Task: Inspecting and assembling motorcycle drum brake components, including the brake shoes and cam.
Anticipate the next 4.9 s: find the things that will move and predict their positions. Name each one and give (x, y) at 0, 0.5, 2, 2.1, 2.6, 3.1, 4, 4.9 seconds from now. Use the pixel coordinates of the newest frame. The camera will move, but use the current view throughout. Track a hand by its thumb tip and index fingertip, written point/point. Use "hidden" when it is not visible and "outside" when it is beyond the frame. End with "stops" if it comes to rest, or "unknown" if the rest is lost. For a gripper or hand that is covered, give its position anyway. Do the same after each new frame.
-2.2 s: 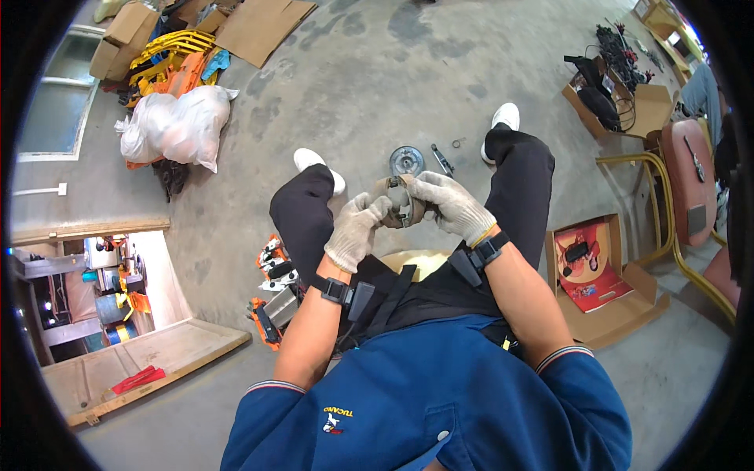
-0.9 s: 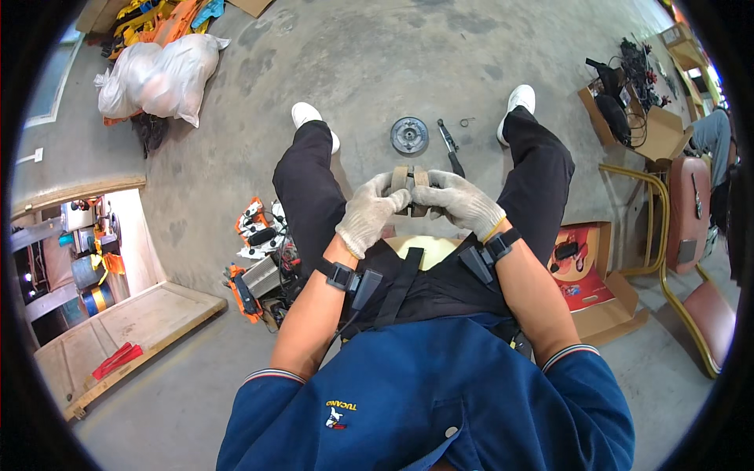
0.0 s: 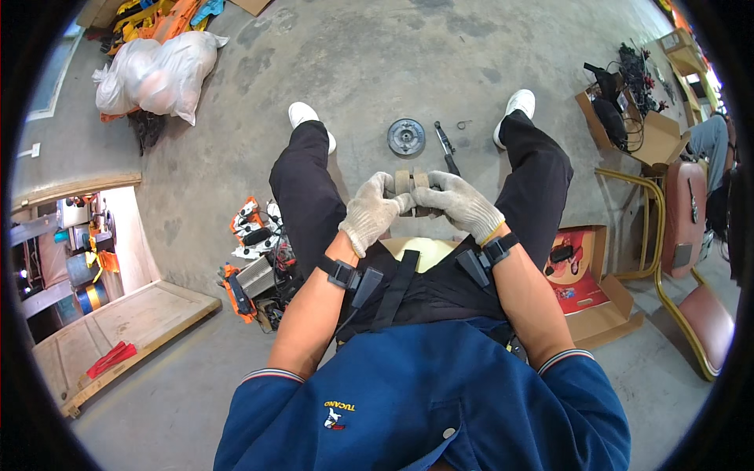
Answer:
pair of curved metal brake shoes with springs: (412, 191) (413, 188) (406, 164) (410, 167) (409, 164) (409, 163) (413, 153) (410, 135)
left hand: (414, 199)/(400, 193) (413, 195)/(399, 190) (408, 173)/(397, 173) (408, 174)/(398, 174) (408, 171)/(396, 170) (408, 170)/(396, 168) (413, 159)/(403, 157) (412, 144)/(401, 143)
right hand: (416, 191)/(412, 188) (418, 188)/(413, 186) (408, 161)/(402, 165) (409, 163)/(404, 168) (412, 160)/(407, 165) (412, 159)/(409, 165) (415, 154)/(411, 158) (409, 137)/(415, 144)

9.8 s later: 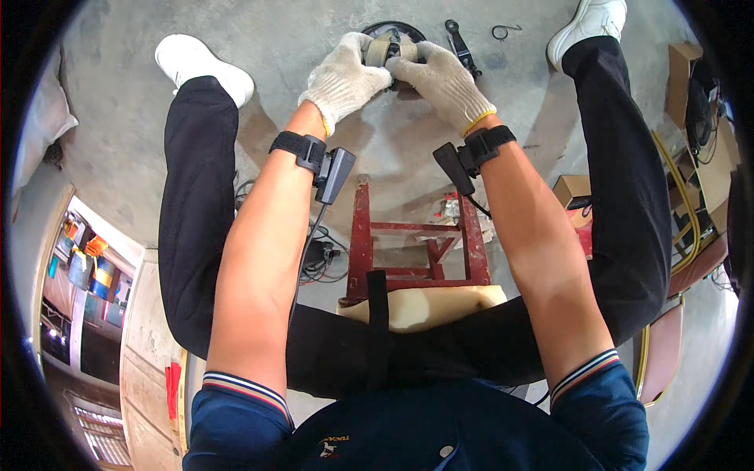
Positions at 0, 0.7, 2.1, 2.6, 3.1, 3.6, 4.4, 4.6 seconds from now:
pair of curved metal brake shoes with springs: (392, 57) (403, 56) (417, 142) (380, 319) (401, 314) (415, 339) (442, 228) (459, 238)
round black brake backing plate: (392, 53) (402, 55) (408, 122) (372, 302) (398, 300) (410, 324) (438, 219) (453, 230)
left hand: (388, 74)/(369, 45) (392, 68)/(378, 46) (380, 159)/(414, 106) (352, 334)/(380, 291) (356, 323)/(399, 284) (369, 355)/(402, 340) (440, 223)/(414, 157) (449, 237)/(412, 172)
right hand: (393, 63)/(403, 66) (409, 68)/(412, 67) (453, 145)/(469, 105) (395, 341)/(447, 302) (418, 348)/(458, 295) (431, 350)/(463, 305) (436, 288)/(498, 240) (439, 293)/(498, 233)

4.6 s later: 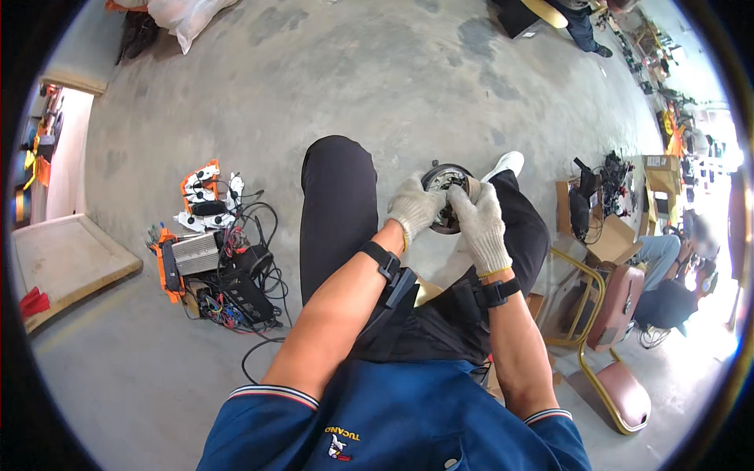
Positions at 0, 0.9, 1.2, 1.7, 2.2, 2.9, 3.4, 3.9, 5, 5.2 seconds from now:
left hand: (448, 193)/(428, 182) (446, 197)/(436, 183) (442, 200)/(439, 183) (434, 201)/(434, 182) (437, 202)/(436, 183) (441, 202)/(442, 185) (439, 201)/(440, 183) (435, 201)/(434, 181) (447, 203)/(450, 175) (450, 203)/(448, 173)
right hand: (455, 188)/(468, 190) (462, 197)/(464, 194) (463, 200)/(462, 197) (462, 205)/(471, 211) (463, 209)/(465, 219) (465, 210)/(466, 222) (466, 205)/(470, 210) (465, 210)/(463, 212) (471, 215)/(488, 191) (475, 216)/(506, 188)

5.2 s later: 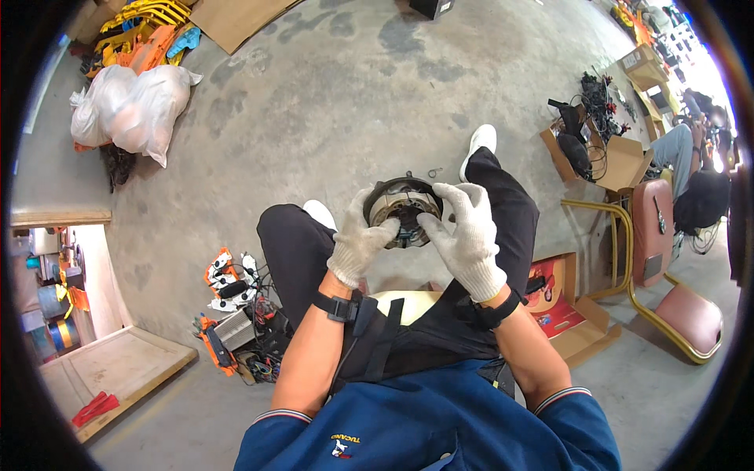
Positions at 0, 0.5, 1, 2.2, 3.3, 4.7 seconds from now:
pair of curved metal brake shoes with springs: (406, 218) (421, 221) (424, 226) (421, 221) (421, 217) hidden
round black brake backing plate: (404, 211) (418, 215) (422, 221) (419, 235) (403, 222) (418, 230)
left hand: (398, 218)/(390, 191) (410, 218)/(405, 195) (396, 207)/(408, 200) (370, 200)/(416, 193) (393, 211)/(409, 195) (393, 222)/(413, 211)
right hand: (426, 221)/(442, 181) (454, 199)/(443, 198) (459, 198)/(445, 198) (466, 195)/(436, 214) (430, 233)/(442, 197) (458, 209)/(421, 220)

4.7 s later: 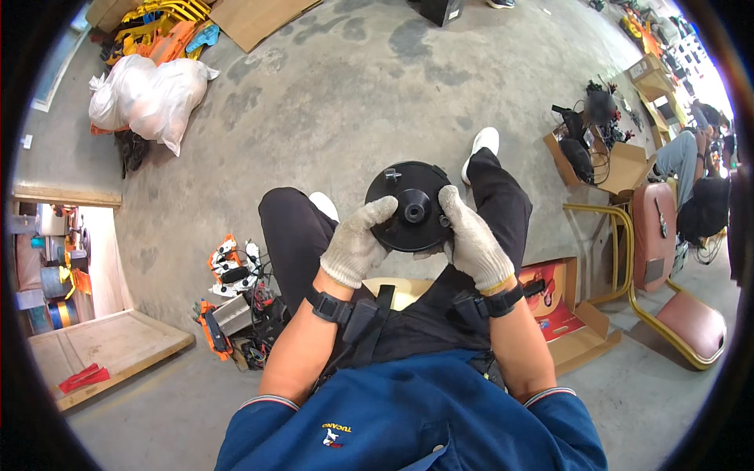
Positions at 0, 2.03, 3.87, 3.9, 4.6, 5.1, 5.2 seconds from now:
round black brake backing plate: (411, 207) (420, 220) (413, 234) (412, 234) (423, 254) (423, 234) (422, 225)
left hand: (387, 197)/(408, 191) (425, 245)/(407, 189) (406, 244)/(417, 208) (406, 243)/(419, 209) (413, 253)/(438, 228) (422, 247)/(417, 207) (420, 244)/(412, 205)
right hand: (449, 187)/(415, 199) (429, 212)/(436, 199) (409, 244)/(423, 244) (409, 244)/(423, 244) (420, 251)/(430, 254) (426, 239)/(431, 247) (427, 226)/(431, 237)

